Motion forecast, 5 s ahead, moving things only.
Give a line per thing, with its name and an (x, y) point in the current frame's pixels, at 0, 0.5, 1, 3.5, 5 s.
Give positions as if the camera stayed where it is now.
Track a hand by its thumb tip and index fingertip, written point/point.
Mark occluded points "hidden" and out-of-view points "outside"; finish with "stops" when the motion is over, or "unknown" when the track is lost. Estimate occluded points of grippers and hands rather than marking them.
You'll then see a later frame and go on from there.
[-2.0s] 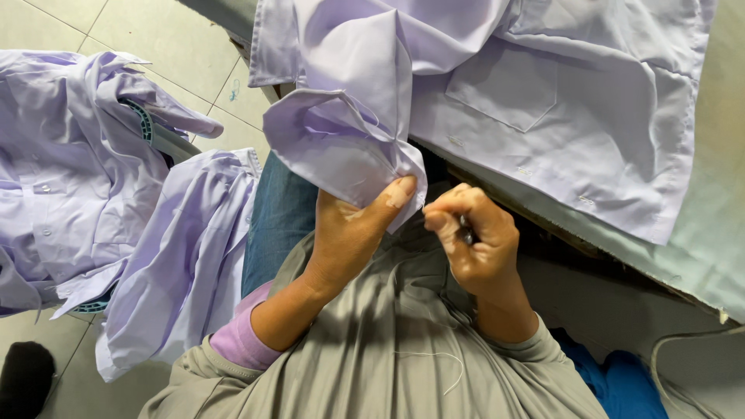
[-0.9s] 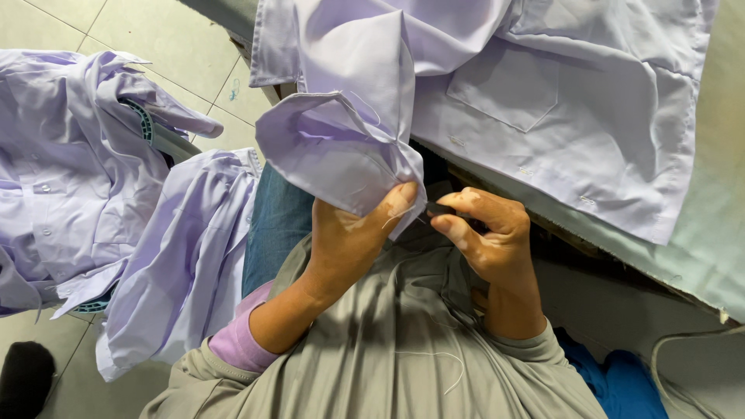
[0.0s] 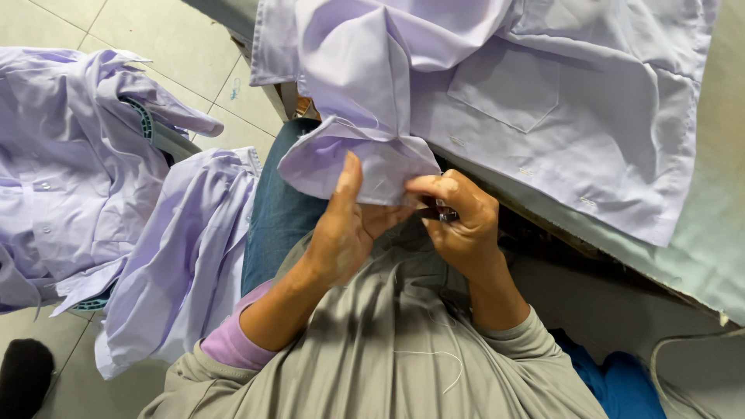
black thread snips: (442, 211) (462, 238) (399, 172) (428, 203) (425, 223)
left hand: (347, 162)/(409, 170) (381, 180)/(399, 165) (400, 208)/(402, 192) outside/(447, 337) (369, 191)/(371, 203)
right hand: (410, 202)/(408, 192) (414, 235)/(420, 253) (402, 164)/(390, 153) (406, 199)/(403, 192) (395, 218)/(391, 218)

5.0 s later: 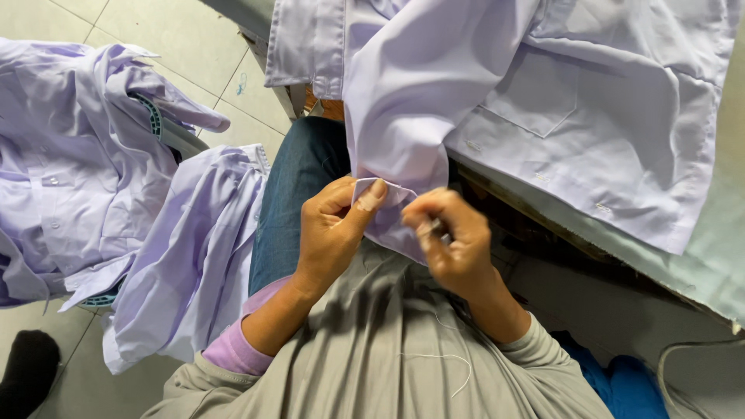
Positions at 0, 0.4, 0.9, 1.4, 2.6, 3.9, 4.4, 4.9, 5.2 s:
black thread snips: (440, 229) (428, 205) (427, 211) (445, 198) (437, 208) (427, 221) (436, 212) stops
left hand: (384, 195)/(386, 207) (381, 192)/(388, 208) (379, 198)/(386, 213) (370, 190)/(393, 216) (377, 186)/(398, 205) (394, 196)/(415, 219) (381, 192)/(409, 206) (387, 205)/(403, 236) (391, 213)/(400, 244)
right hand: (409, 223)/(405, 223) (417, 223)/(422, 204) (412, 220)/(419, 206) (432, 211)/(436, 201) (417, 223)/(423, 213) (406, 213)/(403, 209) (425, 223)/(431, 214) (424, 220)/(430, 218) (424, 217)/(428, 215)

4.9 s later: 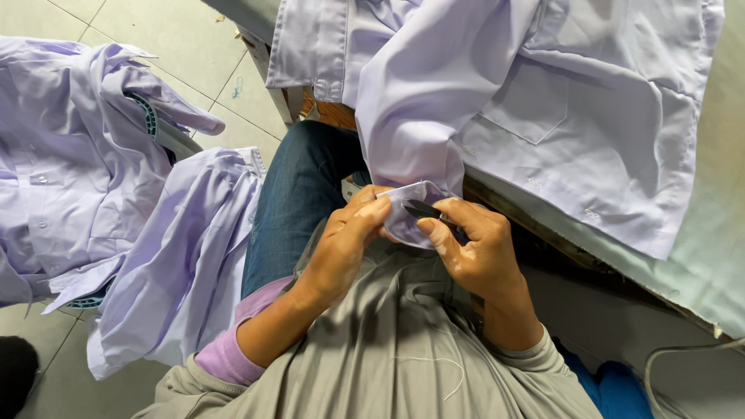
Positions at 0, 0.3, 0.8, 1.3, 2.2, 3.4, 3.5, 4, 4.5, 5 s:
black thread snips: (433, 215) (430, 213) (469, 212) (514, 212) (462, 198) (463, 207) (473, 201) (462, 204) (453, 248) (465, 222)
left hand: (388, 208)/(402, 238) (391, 215)/(399, 247) (385, 209)/(390, 240) (360, 191)/(379, 205) (376, 177)/(403, 189) (362, 218)/(356, 163) (362, 201)/(371, 176) (382, 199)/(379, 189) (389, 199)/(384, 185) (388, 194)/(385, 176)
right hand: (423, 223)/(428, 221) (422, 220)/(426, 219) (465, 244)/(454, 268) (464, 229)/(469, 219) (449, 215)/(442, 227) (424, 211)/(425, 211) (437, 213)/(429, 217) (423, 214)/(427, 209) (422, 240)/(420, 254) (443, 205)/(439, 201)

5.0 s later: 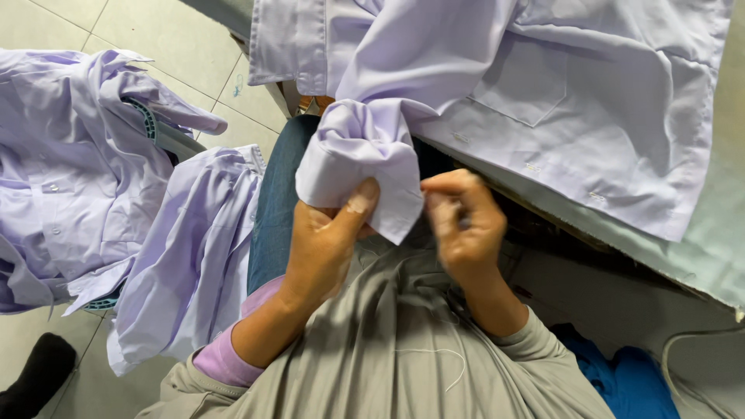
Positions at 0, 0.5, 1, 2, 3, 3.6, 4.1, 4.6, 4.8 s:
lavender long-sleeved shirt: (487, 72) (485, 73) (487, 72) (485, 73) (486, 75) (499, 57) (529, 3) outside outside
black thread snips: (459, 214) (437, 212) (447, 262) (429, 206) (428, 221) (433, 253) (612, 54) outside outside
left hand: (376, 189)/(374, 171) (399, 217)/(381, 187) (381, 193)/(369, 169) (388, 202)/(390, 193) (391, 201)/(383, 182) (369, 242)/(371, 233) (285, 1)/outside (335, 26)/outside (332, 23)/outside
right hand: (435, 198)/(431, 194) (412, 197)/(411, 202) (414, 282)/(420, 282) (418, 216)/(414, 217) (414, 229)/(425, 225) (399, 269)/(409, 283) (576, 62)/(561, 67) outside outside

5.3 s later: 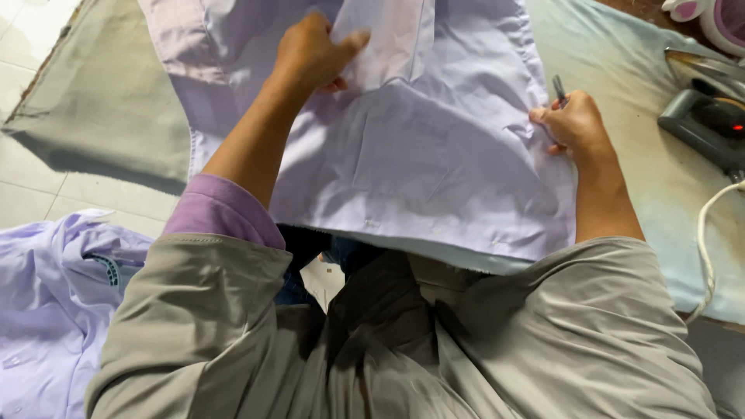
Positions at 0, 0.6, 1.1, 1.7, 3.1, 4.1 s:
lavender long-sleeved shirt: (378, 111) (374, 50) (311, 155) (307, 145) (303, 137) (343, 151)
black thread snips: (560, 93) (659, 76) (527, 222) hidden (360, 242) (383, 259)
left hand: (353, 44)/(336, 52) (162, 74)/(169, 88) (233, 233)/(226, 221) (240, 230)/(238, 220) (147, 178)/(61, 157) (316, 352)/(284, 289)
right hand: (532, 119)/(546, 121) (603, 93)/(609, 84) (473, 217)/(475, 208) (312, 205)/(309, 183) (338, 246)/(340, 252) (368, 286)/(354, 269)

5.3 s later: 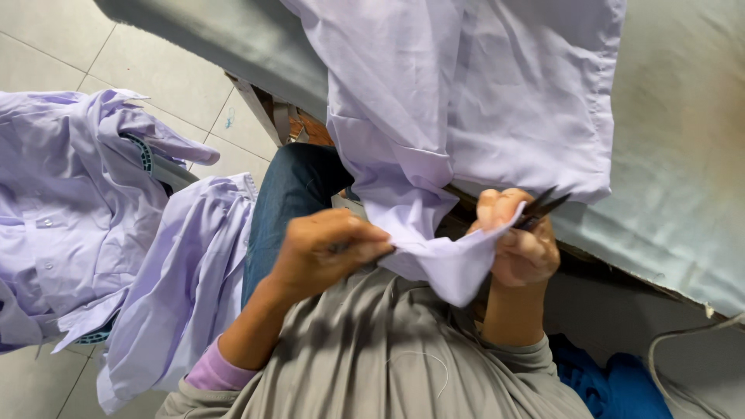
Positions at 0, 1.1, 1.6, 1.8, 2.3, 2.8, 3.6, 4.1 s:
lavender long-sleeved shirt: (454, 81) (476, 62) (453, 37) (451, 36) (443, 24) (479, 57) outside outside
black thread snips: (536, 211) (481, 249) (469, 254) (485, 205) (536, 56) outside outside outside
left hand: (387, 253)/(388, 245) (404, 270)/(387, 262) (332, 227)/(347, 230) (327, 235)/(340, 217) outside (442, 235)/(421, 244) outside outside
right hand: (503, 246)/(506, 239) (452, 220)/(456, 212) (436, 235)/(434, 226) (521, 191)/(489, 194) (561, 101)/(582, 39) outside unknown

